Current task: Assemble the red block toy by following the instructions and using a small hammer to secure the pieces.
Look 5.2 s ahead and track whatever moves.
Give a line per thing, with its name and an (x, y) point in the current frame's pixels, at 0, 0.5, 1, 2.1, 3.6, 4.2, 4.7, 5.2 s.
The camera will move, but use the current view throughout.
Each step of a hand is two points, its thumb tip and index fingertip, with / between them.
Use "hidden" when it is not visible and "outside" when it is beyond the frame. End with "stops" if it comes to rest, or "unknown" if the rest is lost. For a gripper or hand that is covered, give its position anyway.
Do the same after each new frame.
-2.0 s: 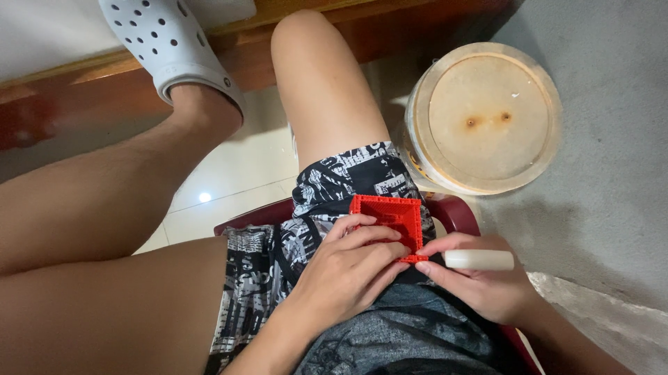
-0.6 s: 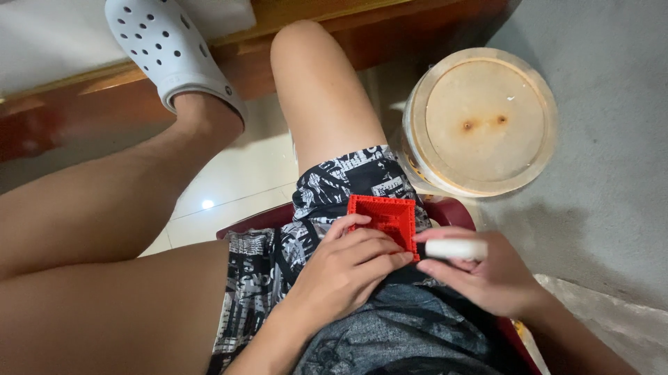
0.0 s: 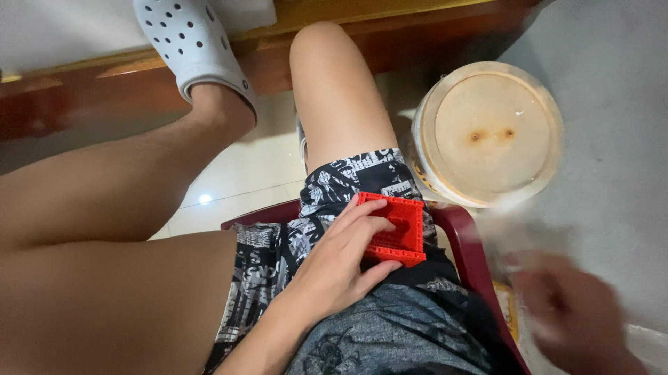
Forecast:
red block box with white cross: (392, 229) (394, 226) (392, 227) (394, 225) (389, 233) (381, 202) (461, 53) (368, 42)
small wooden hammer: (515, 229) (507, 256) (446, 254) (469, 261) (439, 268) (493, 211) outside outside
left hand: (400, 267)/(392, 230) (400, 265)/(390, 227) (400, 264)/(391, 230) (397, 265)/(393, 232) (397, 271)/(389, 215) (397, 247)/(344, 174) (488, 134)/outside (337, 45)/outside
right hand: (516, 277)/(489, 245) (484, 290)/(467, 256) (486, 288)/(480, 283) (483, 295)/(483, 294) (493, 292)/(473, 284) (526, 248)/(504, 250) (536, 30)/(499, 54) outside/(422, 21)

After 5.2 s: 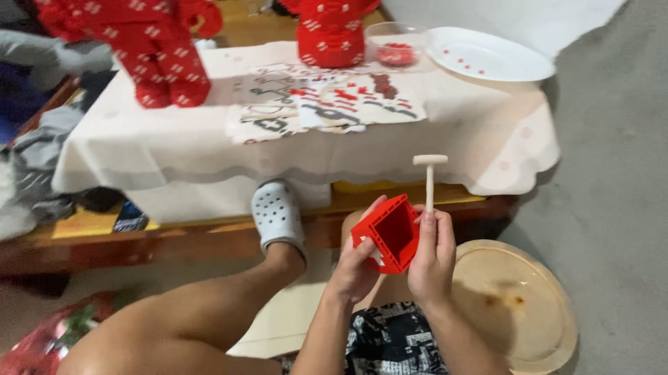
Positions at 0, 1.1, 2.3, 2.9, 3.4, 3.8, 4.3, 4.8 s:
red block box with white cross: (387, 234) (382, 238) (386, 239) (382, 241) (387, 239) (388, 243) (392, 243) (394, 249)
small wooden hammer: (430, 183) (445, 272) (488, 294) (451, 283) (441, 311) (427, 305) (415, 272) (396, 257)
left hand: (372, 237)/(378, 197) (344, 242)/(381, 204) (345, 245)/(381, 207) (346, 244)/(375, 208) (350, 243)/(377, 208) (353, 246)/(379, 209) (357, 251)/(384, 210) (361, 254)/(387, 214)
right hand: (429, 212)/(415, 227) (473, 316)/(459, 307) (487, 320)/(463, 316) (476, 323)/(452, 331) (458, 332)/(438, 339) (454, 330)/(437, 342) (434, 315)/(424, 323) (428, 294)/(419, 309)

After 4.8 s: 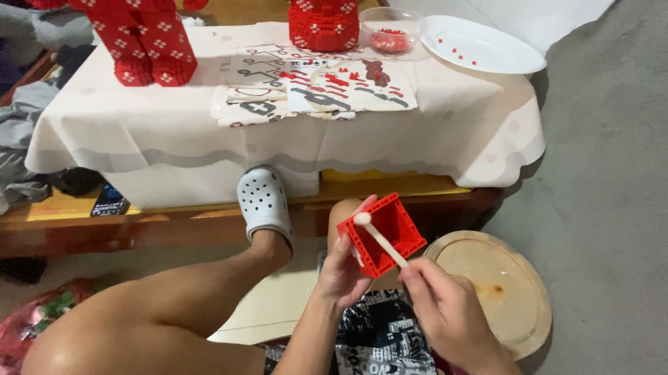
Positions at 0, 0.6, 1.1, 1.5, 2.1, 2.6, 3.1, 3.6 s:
red block box with white cross: (381, 234) (381, 235) (381, 235) (383, 234) (373, 235) (376, 230) (376, 230) (368, 241)
small wooden hammer: (382, 242) (392, 239) (408, 220) (428, 211) (467, 268) (444, 287) (466, 308) (487, 282)
left hand: (348, 238)/(375, 200) (348, 239)/(374, 201) (347, 237)/(374, 199) (347, 236)/(374, 200) (336, 236)/(371, 196) (333, 234)/(369, 194) (333, 232)/(369, 194) (328, 242)/(370, 198)
right hand: (413, 278)/(403, 293) (420, 272)/(405, 287) (440, 257)/(425, 272) (451, 254)/(437, 271) (490, 299)/(466, 310) (456, 312)/(437, 321) (445, 332)/(436, 330) (467, 303)/(457, 297)

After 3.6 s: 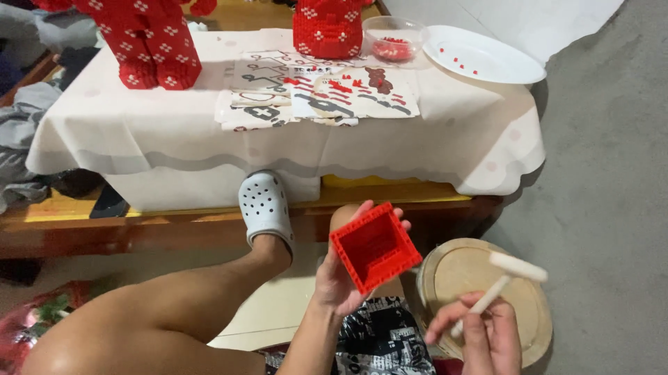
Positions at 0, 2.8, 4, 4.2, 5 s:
red block box with white cross: (375, 247) (343, 172) (340, 170) (342, 177) (338, 187)
small wooden hammer: (493, 292) hidden (403, 81) stops
strip of red bricks: (339, 86) (352, 47) (350, 117) (338, 125) (352, 152)
left hand: (335, 247)/(377, 204) (312, 152)/(352, 147) (313, 146)/(339, 154) (323, 155)/(341, 162) (329, 167)/(341, 170)
right hand: (473, 313)/(462, 306) (371, 75)/(367, 72) (353, 134)/(344, 123) (349, 137)/(336, 133) (354, 167)/(354, 156)

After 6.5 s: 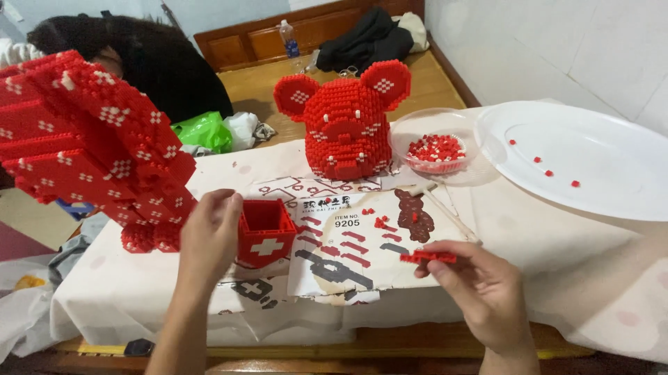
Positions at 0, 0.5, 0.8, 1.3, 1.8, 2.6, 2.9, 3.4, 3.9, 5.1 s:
red block box with white cross: (265, 232) (265, 232) (265, 232) (265, 232) (265, 232) (265, 232) (265, 232) (265, 230) (332, 274) (339, 225)
strip of red bricks: (428, 257) (391, 300) (395, 298) (396, 305) (397, 306) (406, 304) (441, 265) (459, 262) (440, 285) (400, 325)
small red brick piece: hidden hidden hidden hidden hidden (388, 281) (372, 259) (351, 231) stops
left hand: (234, 197)/(233, 195) (382, 313)/(382, 299) (386, 312)/(386, 295) (393, 317)/(390, 300) (396, 322)/(396, 305) (387, 286)/(385, 278) (359, 250)/(355, 229) (280, 250)/(250, 191) (339, 327)/(304, 224) (398, 332)/(390, 336)
right hand: (432, 265)/(424, 249) (397, 304)/(391, 292) (399, 303)/(393, 293) (410, 312)/(401, 300) (410, 310)/(403, 300) (414, 309)/(406, 302) (442, 274)/(437, 264) (454, 271)/(448, 259) (435, 293)/(439, 281) (413, 337)/(414, 331)

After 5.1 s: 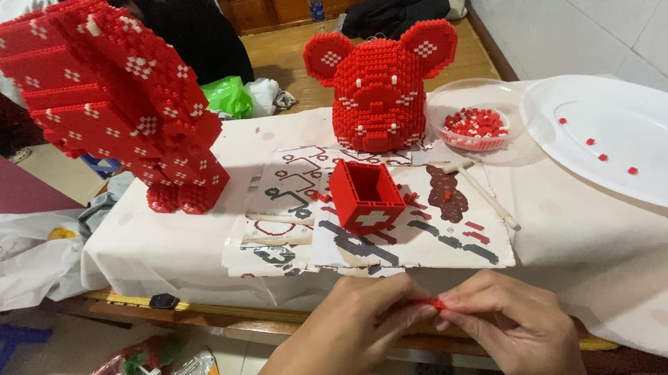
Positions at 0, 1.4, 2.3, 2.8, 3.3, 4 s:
red block box with white cross: (366, 198) (366, 198) (291, 229) (408, 306) (386, 305) (389, 314)
strip of red bricks: (430, 304) hidden (482, 252) (473, 276) (420, 273) (415, 282)
left hand: (428, 311)/(418, 314) (424, 285)/(443, 289) (272, 221)/(288, 183) (368, 335)/(410, 261) (354, 352)/(378, 249) (363, 353)/(396, 263)
right hand: (443, 317)/(444, 311) (436, 288)/(425, 276) (479, 260)/(480, 251) (479, 282)/(475, 274) (422, 279)/(422, 268) (415, 287)/(416, 275)

